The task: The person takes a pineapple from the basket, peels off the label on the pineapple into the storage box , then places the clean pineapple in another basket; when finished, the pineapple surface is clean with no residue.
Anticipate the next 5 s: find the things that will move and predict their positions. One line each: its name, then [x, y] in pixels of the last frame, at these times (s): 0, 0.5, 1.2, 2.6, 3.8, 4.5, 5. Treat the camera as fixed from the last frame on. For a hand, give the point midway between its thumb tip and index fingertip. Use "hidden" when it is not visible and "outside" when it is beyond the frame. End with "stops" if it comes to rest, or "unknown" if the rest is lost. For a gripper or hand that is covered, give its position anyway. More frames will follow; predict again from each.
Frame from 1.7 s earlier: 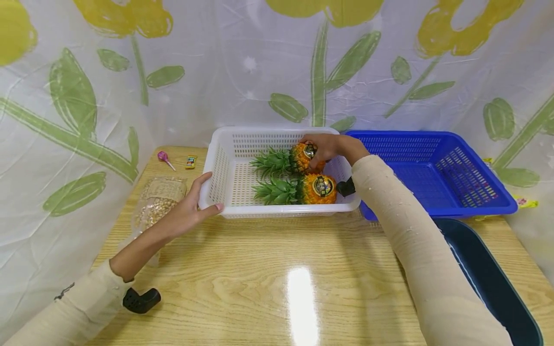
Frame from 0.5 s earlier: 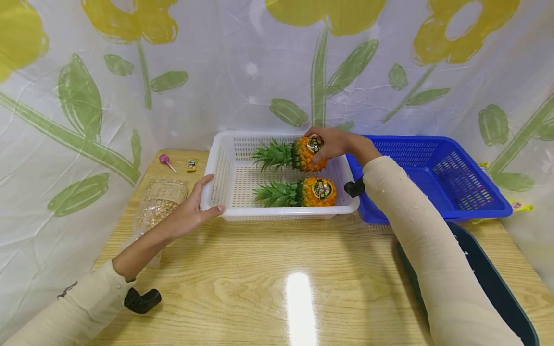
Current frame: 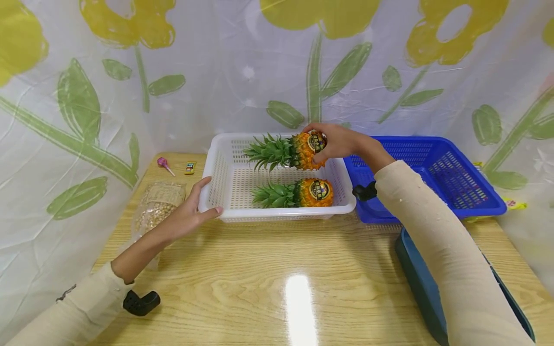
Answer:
small pineapple with green crown: [298, 151] [302, 160] [313, 183] [312, 257] [305, 266] stops
round black and gold label: [318, 141] [324, 150] [340, 173] [338, 247] [328, 260] [325, 256] [325, 256]
left hand: [210, 190] [210, 190] [210, 190] [210, 189] [209, 189] [200, 186] [201, 185]
right hand: [300, 147] [304, 156] [317, 178] [317, 249] [310, 260] stops

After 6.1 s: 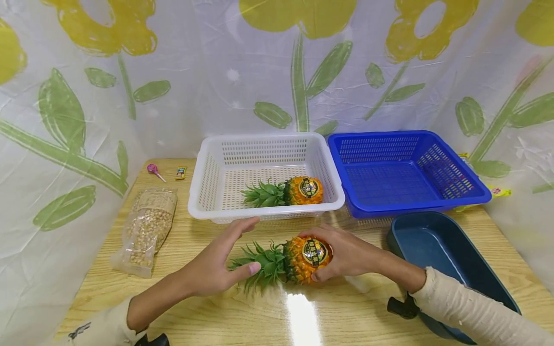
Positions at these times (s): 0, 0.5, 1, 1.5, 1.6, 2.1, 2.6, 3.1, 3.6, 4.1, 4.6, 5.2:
left hand: [255, 238] [273, 252] [277, 259] [276, 261] [276, 261] [275, 260] [272, 260] stops
right hand: [299, 254] [298, 254] [297, 254] [296, 254] [296, 254] [296, 252] [300, 249] [301, 250] [302, 242] stops

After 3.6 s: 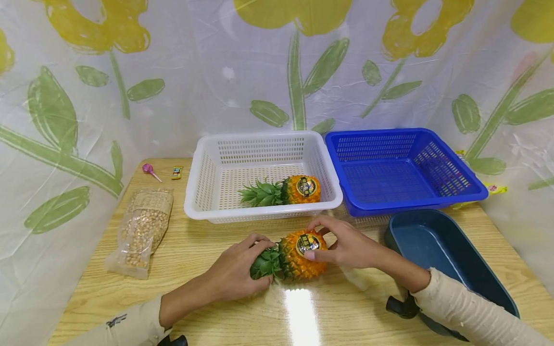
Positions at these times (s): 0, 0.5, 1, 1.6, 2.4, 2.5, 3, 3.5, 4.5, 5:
round black and gold label: [308, 245] [308, 247] [308, 247] [308, 247] [308, 248] [308, 248] [309, 248] [309, 250] [327, 244] [342, 238]
right hand: [300, 242] [299, 241] [300, 243] [301, 242] [303, 242] [303, 242] [305, 245] [306, 248] [323, 238] [334, 231]

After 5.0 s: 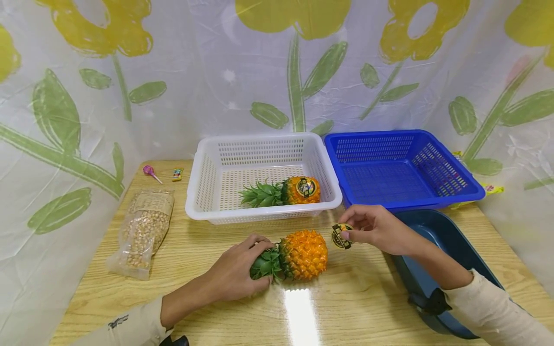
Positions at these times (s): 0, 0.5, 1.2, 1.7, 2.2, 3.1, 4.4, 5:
round black and gold label: [342, 236] [354, 235] [385, 233] [401, 233] [410, 238] [405, 242] stops
right hand: [334, 231] [346, 229] [377, 225] [394, 225] [401, 231] [394, 235] [393, 230] [399, 224]

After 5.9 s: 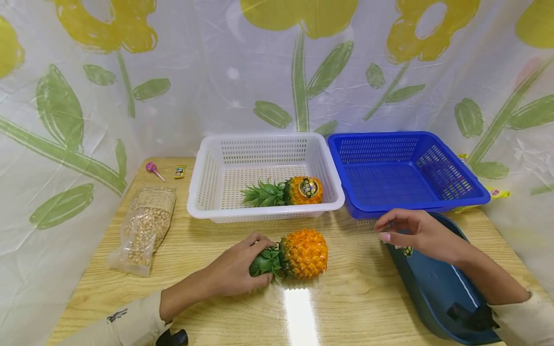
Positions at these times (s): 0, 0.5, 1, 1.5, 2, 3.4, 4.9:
right hand: [372, 230] [349, 235] [333, 234] [323, 234] [311, 232] [283, 250] [287, 247]

